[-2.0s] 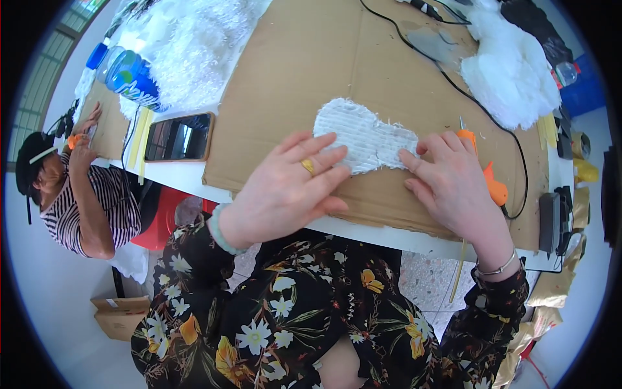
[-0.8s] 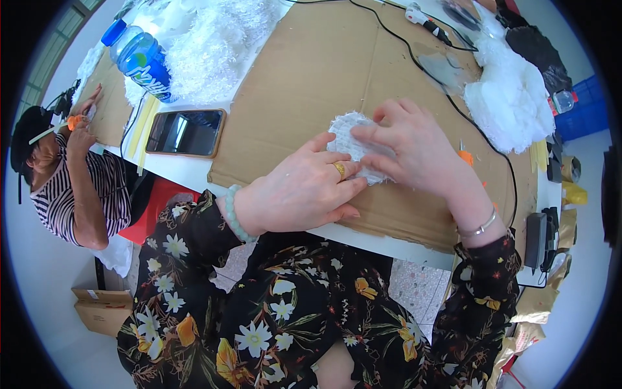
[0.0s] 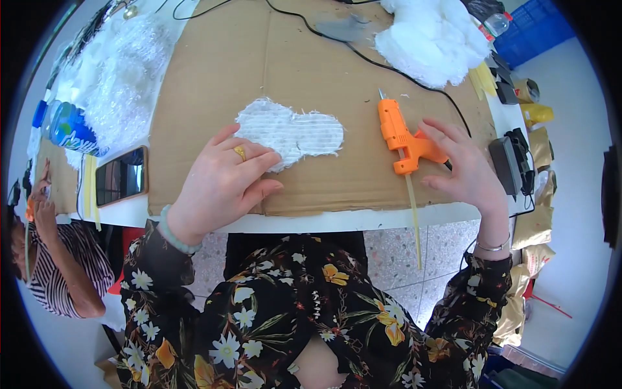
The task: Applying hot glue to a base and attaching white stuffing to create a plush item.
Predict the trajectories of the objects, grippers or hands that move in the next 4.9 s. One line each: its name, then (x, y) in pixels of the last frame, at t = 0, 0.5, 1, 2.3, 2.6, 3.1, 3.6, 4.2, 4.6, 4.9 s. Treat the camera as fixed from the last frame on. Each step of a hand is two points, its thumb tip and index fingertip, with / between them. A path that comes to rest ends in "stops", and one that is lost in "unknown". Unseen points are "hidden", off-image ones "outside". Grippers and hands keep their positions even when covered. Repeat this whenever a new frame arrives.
orange hot glue gun: (401, 136) (404, 137) (419, 111) (308, 113) (315, 117) (308, 114) (323, 121) (315, 117) (314, 115) (322, 118)
left hand: (273, 185)/(274, 161) (265, 167)/(265, 155) (278, 188)/(276, 167) (282, 201)/(273, 179) stops
right hand: (436, 176)/(425, 123) (433, 160)/(420, 127) (458, 148)/(420, 118) (357, 134)/(344, 124) (365, 138)/(354, 127) (358, 137)/(345, 128) (377, 144)/(366, 135) (367, 141)/(357, 127) (367, 137)/(356, 120) (377, 141)/(367, 126)

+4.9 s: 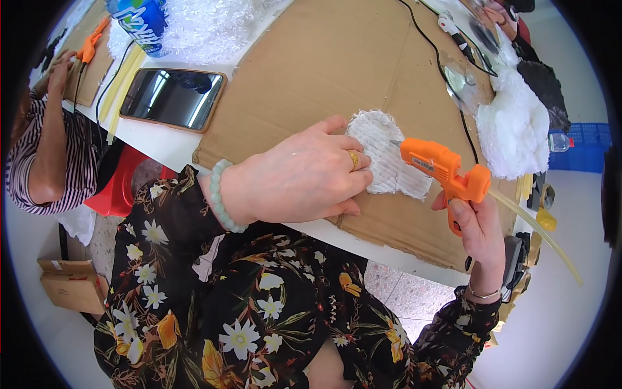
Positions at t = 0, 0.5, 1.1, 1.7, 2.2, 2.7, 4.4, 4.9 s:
orange hot glue gun: (446, 171) (448, 174) (456, 184) (461, 189) (458, 189) (456, 189) (459, 195) (452, 188)
right hand: (454, 202)/(444, 180) (457, 206)/(448, 184) (462, 215)/(457, 191) (469, 220)/(461, 196) (465, 220)/(458, 194) (463, 221)/(458, 197) (466, 224)/(459, 199) (461, 218)/(455, 196)

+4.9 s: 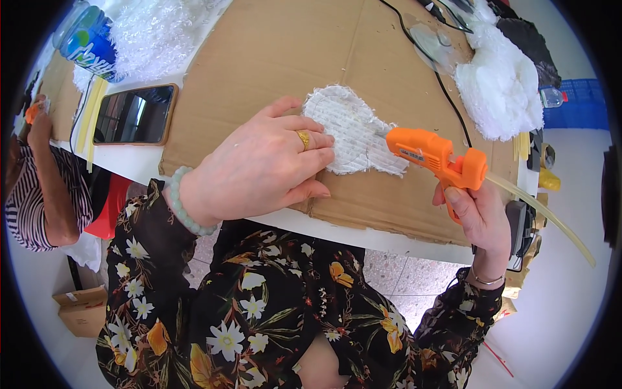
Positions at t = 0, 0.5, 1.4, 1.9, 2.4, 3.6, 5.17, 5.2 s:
orange hot glue gun: (437, 159) (458, 171) (458, 173) (455, 181) (459, 173) (441, 187) (432, 177) (434, 176)
right hand: (452, 191)/(443, 167) (467, 202)/(459, 175) (469, 203)/(459, 182) (466, 212)/(456, 190) (469, 204)/(460, 182) (455, 221)/(445, 194) (446, 213)/(438, 181) (446, 213)/(438, 181)

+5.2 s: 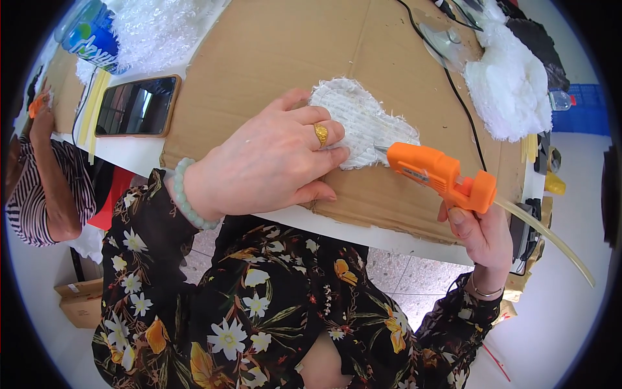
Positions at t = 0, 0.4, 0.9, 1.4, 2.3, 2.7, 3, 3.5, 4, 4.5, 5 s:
white plush fabric piece: (361, 127) (361, 127) (359, 127) (358, 126) (360, 126) (358, 126) (359, 125) (360, 125) (364, 128) (348, 126) (353, 131)
orange hot glue gun: (442, 175) (440, 173) (436, 175) (430, 178) (422, 184) (413, 179) (414, 179) (481, 177) (436, 170) (430, 168) (428, 168)
left hand: (323, 191)/(335, 158) (316, 197)/(340, 158) (319, 192)/(336, 157) (331, 170)/(328, 155) (319, 149)/(332, 142) (317, 144)/(338, 137) (318, 144)/(339, 136) (315, 141)/(338, 135) (314, 126)/(335, 122) (345, 73)/(350, 62) (333, 107)/(340, 100)
right hand: (454, 213)/(446, 180) (450, 209)/(445, 190) (439, 214)/(439, 183) (436, 213)/(434, 184) (424, 223)/(427, 199) (416, 219)/(421, 195) (417, 219)/(422, 195) (468, 224)/(471, 183) (436, 205)/(438, 192) (429, 204)/(437, 189) (428, 204)/(437, 191)

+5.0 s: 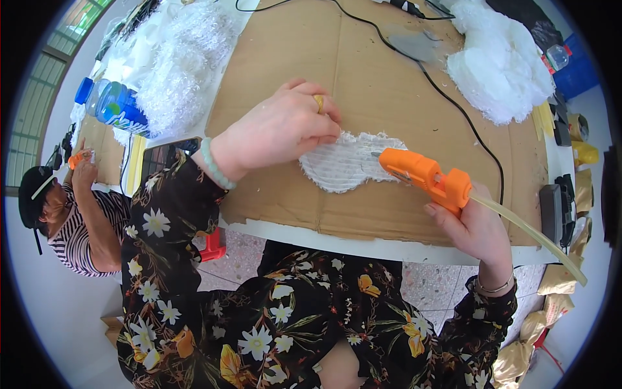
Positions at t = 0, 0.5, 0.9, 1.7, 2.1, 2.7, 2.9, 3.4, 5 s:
white plush fabric piece: (348, 159) (351, 161) (353, 163) (353, 165) (355, 165) (361, 165) stops
orange hot glue gun: (426, 176) (426, 177) (427, 177) (430, 175) (439, 169) (433, 168) (435, 170) (445, 174) (444, 175)
left hand: (326, 142)/(329, 135) (338, 170)/(340, 138) (363, 145)/(361, 128) (355, 144)/(357, 144) (353, 177)/(350, 161) (371, 175)/(371, 138) (371, 175)/(370, 143) (368, 180)/(371, 153) (370, 179)/(367, 155)
right hand: (432, 212)/(440, 197) (431, 212)/(440, 199) (433, 211)/(442, 198) (433, 215)/(439, 198) (440, 205)/(439, 182) (438, 204)/(441, 187) (440, 207)/(444, 188) (451, 210)/(454, 192) (451, 210)/(453, 193)

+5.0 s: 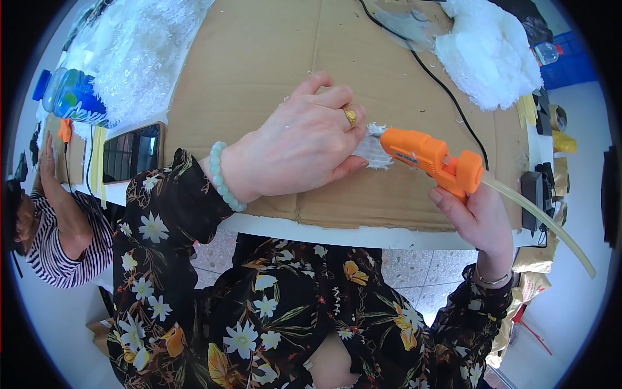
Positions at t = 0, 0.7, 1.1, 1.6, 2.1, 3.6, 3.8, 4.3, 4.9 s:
white plush fabric piece: (345, 148) (346, 146) (348, 145) (349, 143) (328, 143) (341, 149) (340, 148) (331, 150) (329, 144)
orange hot glue gun: (432, 159) (460, 172) (440, 173) (478, 170) (498, 168) (485, 176) stops
left hand: (353, 160)/(351, 135) (363, 165)/(368, 131) (358, 167)/(366, 137) (364, 164)/(356, 137) (380, 119)/(395, 124) (356, 166)/(385, 147) (361, 170)/(386, 146) (351, 146)/(364, 147) (364, 142)/(354, 138)
right hand: (439, 195)/(441, 177) (458, 209)/(456, 179) (441, 209)/(439, 185) (475, 204)/(468, 172) (501, 194)/(483, 174) (488, 200)/(469, 181) (485, 200)/(467, 180) stops

